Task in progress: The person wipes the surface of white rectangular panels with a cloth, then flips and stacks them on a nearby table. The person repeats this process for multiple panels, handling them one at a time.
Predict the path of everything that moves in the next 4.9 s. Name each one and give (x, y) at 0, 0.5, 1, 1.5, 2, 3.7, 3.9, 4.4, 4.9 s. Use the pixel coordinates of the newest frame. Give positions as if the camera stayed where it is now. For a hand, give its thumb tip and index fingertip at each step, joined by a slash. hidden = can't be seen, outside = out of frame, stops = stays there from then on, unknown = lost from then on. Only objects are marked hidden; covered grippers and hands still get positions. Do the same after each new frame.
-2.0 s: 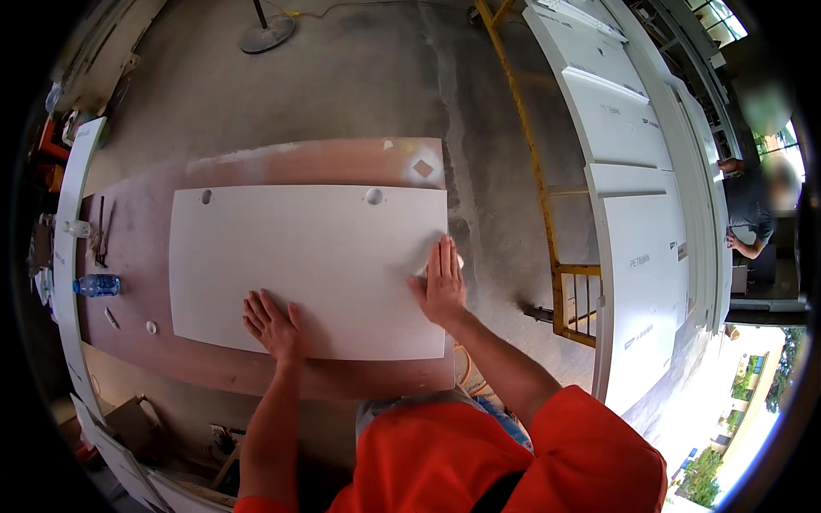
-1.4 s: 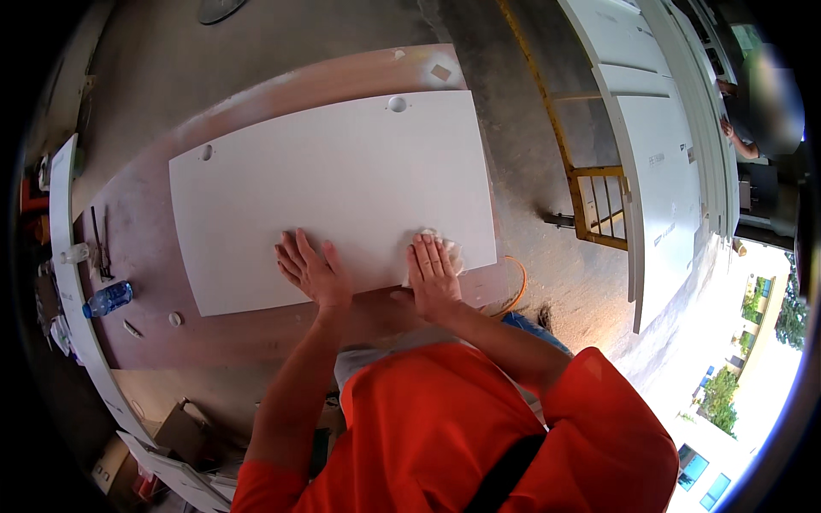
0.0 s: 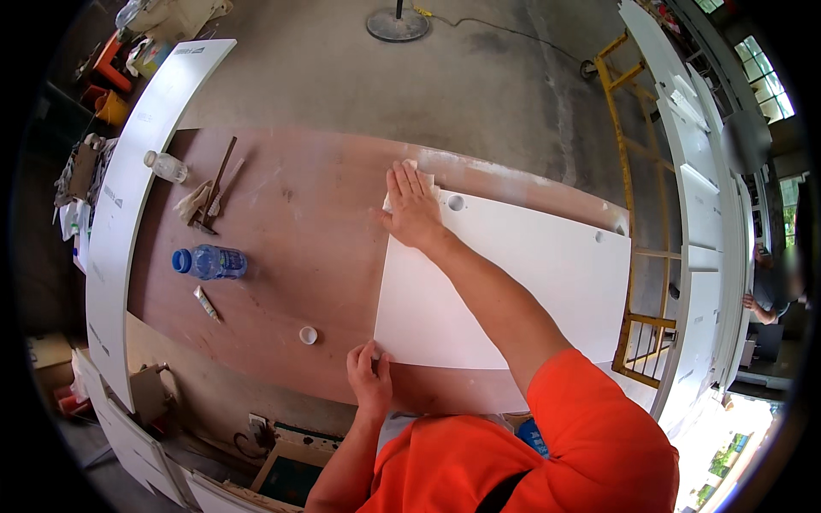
white panel with two hinge holes: (511, 282) (512, 286) (512, 284) (521, 285) (525, 309) (511, 313) (517, 314) (512, 317) (524, 312)
crumpled white wiping cloth: (413, 186) (477, 209) (456, 257) (602, 318) (607, 356) (522, 234) (454, 217) (482, 331) (401, 358)
left hand: (383, 357)/(373, 343) (409, 312)/(389, 287) (399, 311)/(379, 285) (392, 304)/(368, 284) (396, 374)/(378, 373) (398, 394)/(383, 362) (401, 392)/(387, 359) (376, 399)/(373, 362) (388, 335)/(378, 310)
right hand: (371, 222)/(386, 180) (447, 230)/(463, 197) (463, 276)/(473, 239) (603, 319)/(610, 314) (618, 332)/(609, 336) (496, 255)/(509, 226) (419, 244)/(430, 209) (452, 366)/(463, 338) (389, 397)/(383, 374)

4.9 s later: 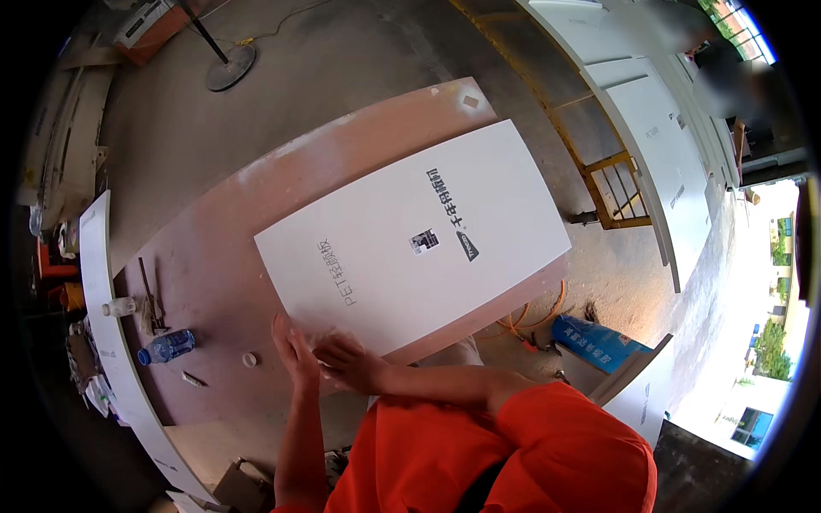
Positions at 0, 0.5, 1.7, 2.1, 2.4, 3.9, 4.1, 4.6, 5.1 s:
white panel with two hinge holes: (413, 240) (410, 243) (511, 195) (595, 154) (598, 139) outside outside outside hidden
crumpled white wiping cloth: (326, 344) (509, 129) (643, 195) hidden hidden (552, 1) (551, 7) (579, 25) (613, 145)
left hand: (295, 332)/(280, 316) (320, 301)/(289, 288) (336, 246)/(328, 248) (440, 204)/(421, 202) (456, 167)/(439, 171) outside outside outside/(478, 3) (595, 101)/(591, 102)
right hand: (335, 381)/(318, 364) (488, 142)/(506, 124) (623, 192)/(616, 202) (685, 178)/(678, 179) (681, 176)/(675, 170) (545, 6)/(544, 9) (542, 14)/(540, 17) (565, 33)/(565, 32) (606, 162)/(602, 155)

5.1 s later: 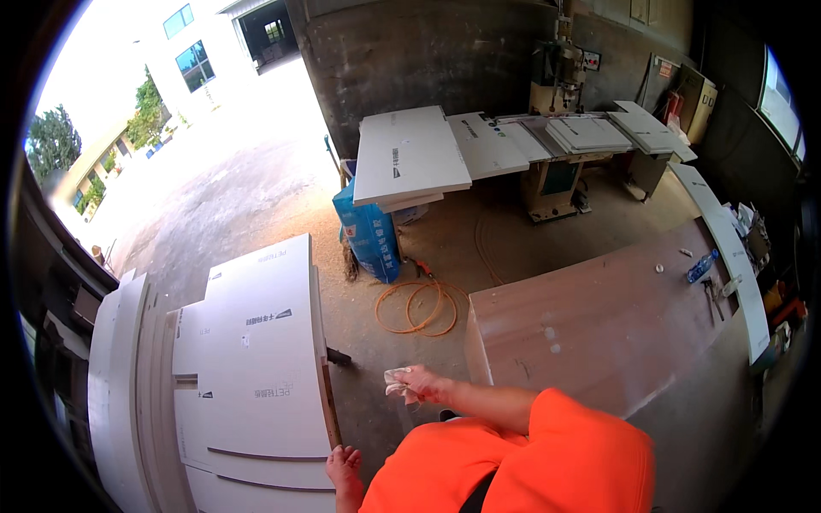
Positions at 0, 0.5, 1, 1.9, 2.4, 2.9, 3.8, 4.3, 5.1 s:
crumpled white wiping cloth: (400, 382) (523, 346) (501, 293) (563, 257) (597, 252) (673, 247) (692, 246) stops
white bottle cap: (659, 268) (659, 268) (659, 268) (659, 268) (659, 268) (659, 268) (657, 271) (674, 252) (699, 189)
left hand: (338, 447)/(342, 448) (417, 339)/(422, 343) (393, 232)/(401, 236) (549, 74)/(576, 83) (602, 169)/(601, 173) (623, 166)/(621, 170) (676, 206)/(673, 208) (679, 221)/(675, 223) (690, 200)/(690, 209)
right hand: (393, 374)/(391, 383) (525, 333)/(526, 330) (503, 286)/(507, 288) (567, 248)/(569, 248) (603, 247)/(604, 249) (681, 238)/(680, 242) (647, 278)/(648, 290) (662, 260)/(667, 268) (690, 198)/(694, 200)

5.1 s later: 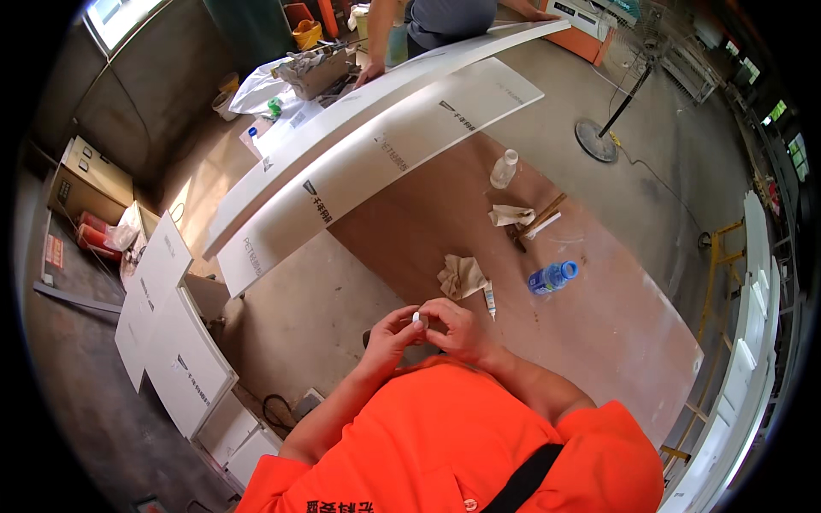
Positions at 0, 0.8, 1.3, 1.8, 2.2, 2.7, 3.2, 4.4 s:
white bottle cap: (417, 318) (305, 281) (275, 177) (231, 106) hidden hidden hidden hidden
blue bottle cap: (253, 132) (253, 132) (253, 132) (253, 132) (255, 130) (259, 127) (420, 199) (553, 269)
blue plastic bottle: (552, 277) (552, 277) (552, 277) (552, 277) (552, 277) (552, 277) (552, 277) (544, 295)
left hand: (419, 325)/(420, 312) (315, 285)/(321, 278) (280, 180)/(284, 177) (253, 106)/(247, 108) (263, 144)/(261, 140) (264, 139)/(265, 130) (417, 231)/(431, 209) (548, 308)/(570, 292)
right hand: (425, 332)/(425, 315) (341, 285)/(342, 283) (378, 245)/(381, 245) (378, 239)/(382, 240) (372, 233)/(379, 235) (371, 242)/(378, 246) (430, 228)/(426, 228) (563, 294)/(558, 277)

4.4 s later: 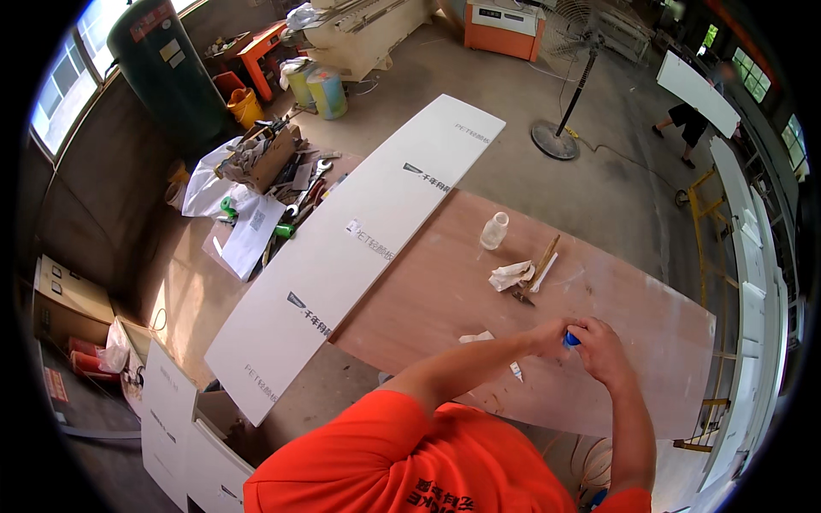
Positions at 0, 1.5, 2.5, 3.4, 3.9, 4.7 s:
blue bottle cap: (571, 337) (494, 375) (359, 339) (202, 214) (199, 209) hidden
blue plastic bottle: (559, 342) (460, 353) (366, 334) (222, 224) (220, 224) hidden
left hand: (566, 352)/(583, 330) (466, 367)/(472, 346) (401, 341)/(398, 323) (220, 210)/(211, 213) (263, 249)/(250, 243) (492, 402)/(500, 393)
right hand: (581, 346)/(574, 332) (455, 362)/(486, 345) (391, 359)/(403, 328) (411, 373)/(428, 360) (440, 408)/(452, 402) (509, 495)/(504, 499)

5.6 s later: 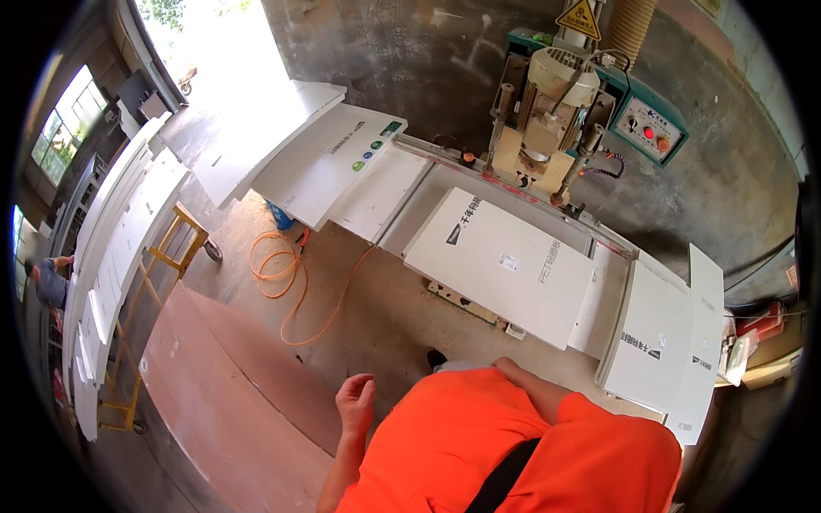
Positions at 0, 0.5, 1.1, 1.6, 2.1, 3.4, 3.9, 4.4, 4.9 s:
wide white printed panel: (263, 135) (263, 135) (263, 135) (266, 146) (275, 153) (188, 329) (176, 369) (165, 363) (156, 362)
left hand: (371, 382)/(369, 377) (357, 356)/(358, 354) (241, 326)/(242, 325) (209, 228)/(213, 231) (223, 200)/(236, 209) (229, 426)/(247, 421) (262, 437)/(281, 449) (199, 348)/(193, 363) (163, 316)/(157, 329)
right hand: (489, 371)/(490, 373) (443, 336)/(449, 341) (309, 252)/(314, 256) (319, 115)/(325, 116) (348, 96)/(359, 94) (168, 254)/(181, 245) (151, 328)/(154, 320) (172, 251)/(177, 248) (176, 241)/(184, 240)

